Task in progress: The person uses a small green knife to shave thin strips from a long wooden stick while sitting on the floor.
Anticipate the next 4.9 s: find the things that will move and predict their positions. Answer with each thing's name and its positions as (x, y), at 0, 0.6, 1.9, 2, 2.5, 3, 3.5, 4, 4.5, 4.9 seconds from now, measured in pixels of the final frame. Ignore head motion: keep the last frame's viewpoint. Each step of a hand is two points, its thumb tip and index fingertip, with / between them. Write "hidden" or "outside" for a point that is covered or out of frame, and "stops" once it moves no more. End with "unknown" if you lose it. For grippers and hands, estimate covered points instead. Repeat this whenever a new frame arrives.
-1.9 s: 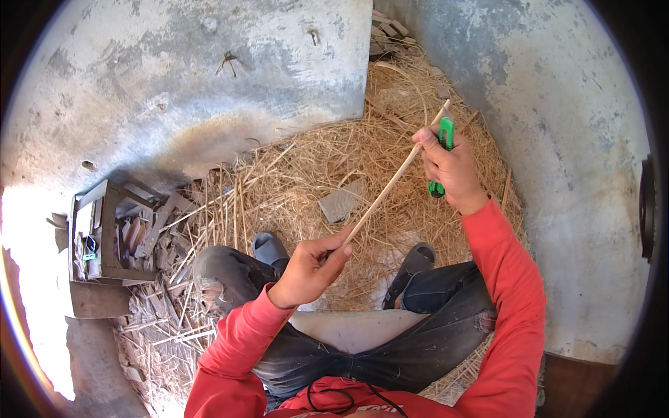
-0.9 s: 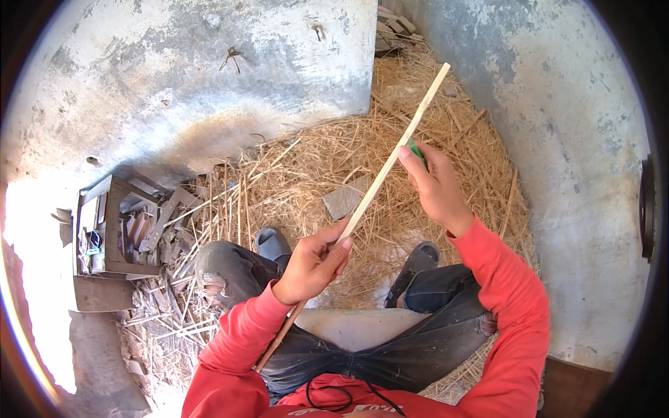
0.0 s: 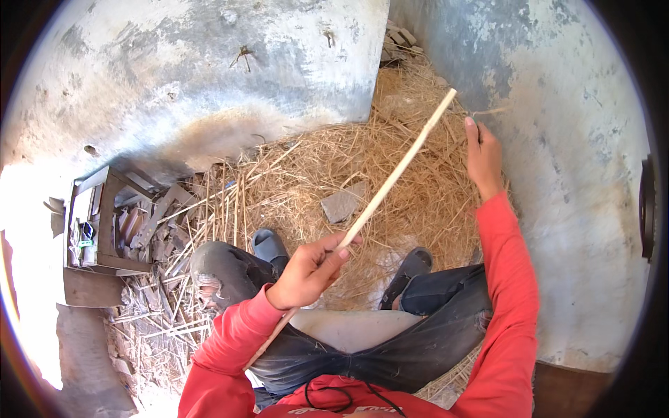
long wooden stick: (353, 231) (348, 219) (348, 230) (348, 228) (348, 218) (348, 226) (352, 221) (360, 234) (357, 229) (363, 222)
small green utility knife: (387, 195) (363, 220) (410, 165) (396, 177) (398, 169) (420, 161) (442, 154) (439, 146) (457, 148) (429, 161)
left hand: (345, 253)/(359, 240) (337, 238)/(347, 213) (338, 253)/(341, 221) (337, 253)/(339, 221) (344, 241)/(345, 209) (340, 251)/(344, 220) (343, 248)/(347, 221) (353, 255)/(357, 227) (348, 253)/(352, 224) (341, 258)/(345, 229)
right hand: (465, 119)/(463, 122) (355, 225)/(370, 223) (392, 164)/(391, 175) (385, 176)/(392, 187) (385, 167)/(389, 170) (408, 150)/(408, 149) (416, 154)/(428, 143) (421, 143)/(427, 145) (450, 132)/(445, 150) (411, 158)/(415, 173)

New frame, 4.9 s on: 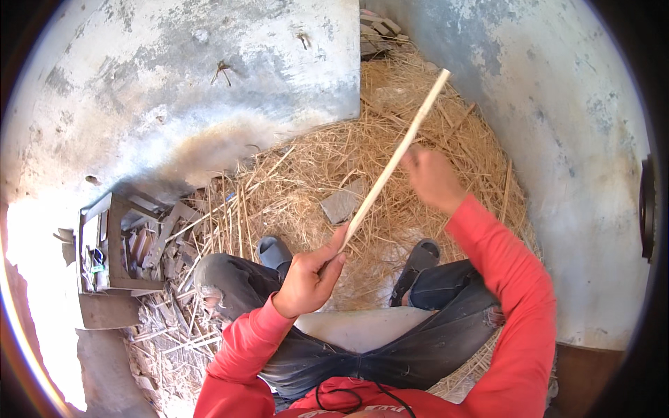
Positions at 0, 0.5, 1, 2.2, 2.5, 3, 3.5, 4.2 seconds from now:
long wooden stick: (354, 224) (336, 224) (345, 225) (349, 222) (345, 222) (342, 224) (341, 227) (344, 222)
small green utility knife: (416, 153) (378, 177) (422, 147) (366, 227) (360, 226) (357, 222) (380, 176) (360, 224)
left hand: (336, 262)/(338, 232) (328, 253)/(328, 221) (333, 257)/(336, 225) (333, 255)/(342, 227) (334, 251)/(342, 225) (331, 253)/(337, 225) stops
right hand: (398, 152)/(406, 167) (373, 177)/(380, 178) (419, 151)/(425, 168) (359, 230)/(367, 222) (353, 230)/(361, 225) (351, 227)/(360, 218) (375, 176)/(380, 187) (352, 232)/(357, 218)

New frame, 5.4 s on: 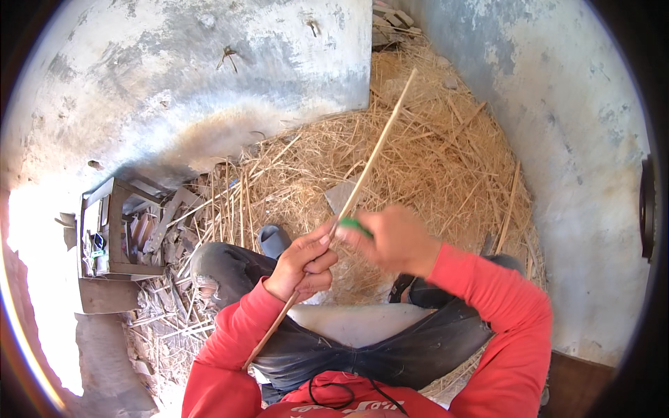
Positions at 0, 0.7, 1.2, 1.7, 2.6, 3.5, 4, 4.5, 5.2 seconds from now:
long wooden stick: (340, 219) (338, 219) (354, 222) (352, 223) (342, 218) (351, 224) (353, 223) (365, 237) (362, 229)
small green utility knife: (354, 226) (364, 202) (443, 131) (413, 153) (371, 194) (426, 132) (446, 138) (456, 128) (444, 140)
left hand: (325, 239)/(342, 218) (326, 241)/(341, 220) (335, 247)/(355, 227) (334, 245)/(355, 228) (327, 244)/(341, 219) (331, 256)/(346, 229) (331, 256)/(348, 230) (345, 265)/(362, 239) (343, 261)/(356, 232)
right hand: (345, 224)/(361, 229) (352, 207)/(364, 215) (422, 124)/(418, 139) (385, 155)/(395, 174) (362, 194)/(372, 201) (418, 138)/(420, 156) (417, 137)/(432, 118) (433, 128)/(438, 140) (417, 137)/(419, 148)

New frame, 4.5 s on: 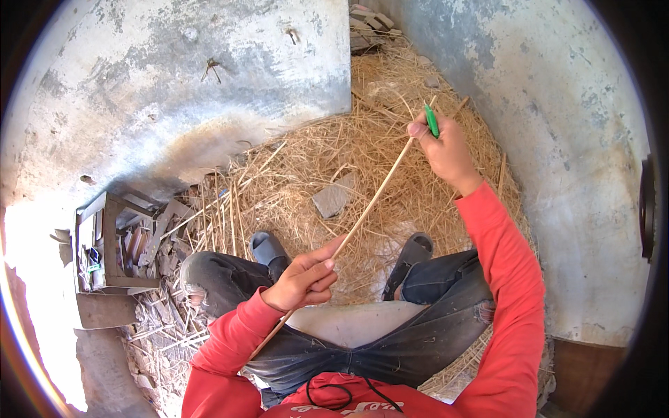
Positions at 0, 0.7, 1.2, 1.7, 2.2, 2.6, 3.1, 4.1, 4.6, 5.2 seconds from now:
long wooden stick: (349, 235) (346, 227) (335, 219) (330, 226) (334, 229) (333, 229) (337, 226) (331, 217) stops
small green utility knife: (432, 122) (421, 135) (372, 184) (351, 205) (375, 167) (393, 138) (400, 123) (378, 173) (382, 158) (382, 147)
left hand: (331, 263)/(347, 238) (329, 259)/(341, 231) (323, 252)/(330, 221) (320, 257)/(325, 227) (322, 262)/(328, 230) (323, 261)/(328, 231) (322, 260)/(331, 229) (321, 249)/(329, 216) stops
right hand: (409, 124)/(415, 135) (393, 134)/(397, 145) (364, 188)/(376, 193) (348, 207)/(358, 207) (385, 146)/(383, 153) (384, 147)/(386, 159) (399, 129)/(396, 143) (365, 180)/(363, 186) (380, 165)/(387, 171) (381, 150)/(384, 165)

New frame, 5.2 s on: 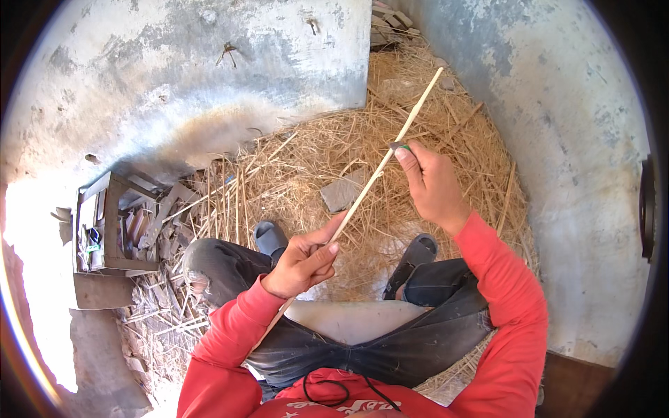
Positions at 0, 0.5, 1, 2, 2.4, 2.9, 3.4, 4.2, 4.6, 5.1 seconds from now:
long wooden stick: (348, 216) (344, 212) (349, 214) (343, 219) (342, 211) (345, 207) (344, 213) (346, 212) (337, 209) (335, 204)
small green utility knife: (401, 147) (357, 212) (379, 206) (378, 179) (366, 183) (380, 165) (354, 208) (369, 208) (356, 260) (382, 173)
left hand: (335, 247)/(345, 215) (332, 241)/(342, 210) (340, 243)/(344, 209) (334, 244)/(339, 215) (333, 238)/(339, 211) (334, 236)/(343, 207) (340, 236)/(344, 207) (343, 232)/(344, 206) (328, 220)/(334, 206) (319, 216)/(340, 202)
right hand: (400, 150)/(401, 165) (353, 215)/(360, 218) (357, 216)/(361, 212) (376, 184)/(381, 186) (368, 182)/(373, 195) (381, 168)/(382, 175) (353, 211)/(355, 213) (349, 213)/(357, 219) (349, 274)/(345, 269) (377, 177)/(382, 183)

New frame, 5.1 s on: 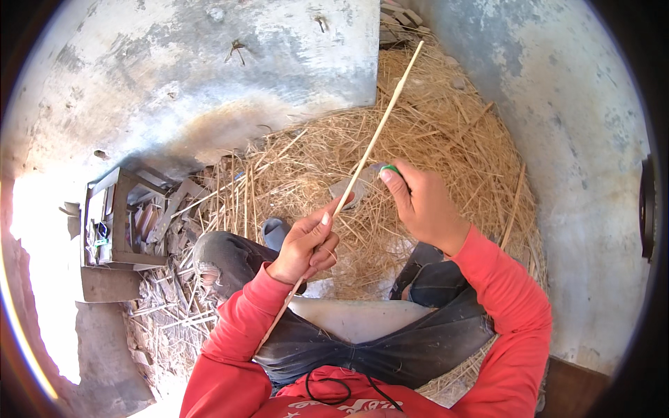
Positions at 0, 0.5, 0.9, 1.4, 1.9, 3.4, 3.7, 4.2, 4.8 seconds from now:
long wooden stick: (343, 201) (354, 194) (349, 201) (353, 199) (354, 206) (322, 209) (365, 180) (365, 176) (347, 172)
small green utility knife: (390, 170) (407, 142) (368, 186) (357, 210) (378, 203) (409, 194) (435, 176) (412, 162) (355, 182)
left hand: (326, 212)/(348, 199) (327, 216)/(352, 198) (325, 220)/(348, 201) (309, 203)/(354, 201) (307, 207)/(353, 200) (301, 215)/(326, 194) (351, 314)/(356, 282) (331, 252)/(350, 234) (336, 213)/(350, 199)
right hand: (384, 174)/(390, 181) (400, 149)/(402, 158) (367, 185)/(379, 191) (354, 211)/(355, 216) (358, 215)/(366, 212) (389, 160)/(379, 168) (410, 146)/(401, 158) (401, 169)/(407, 189) (347, 193)/(366, 197)

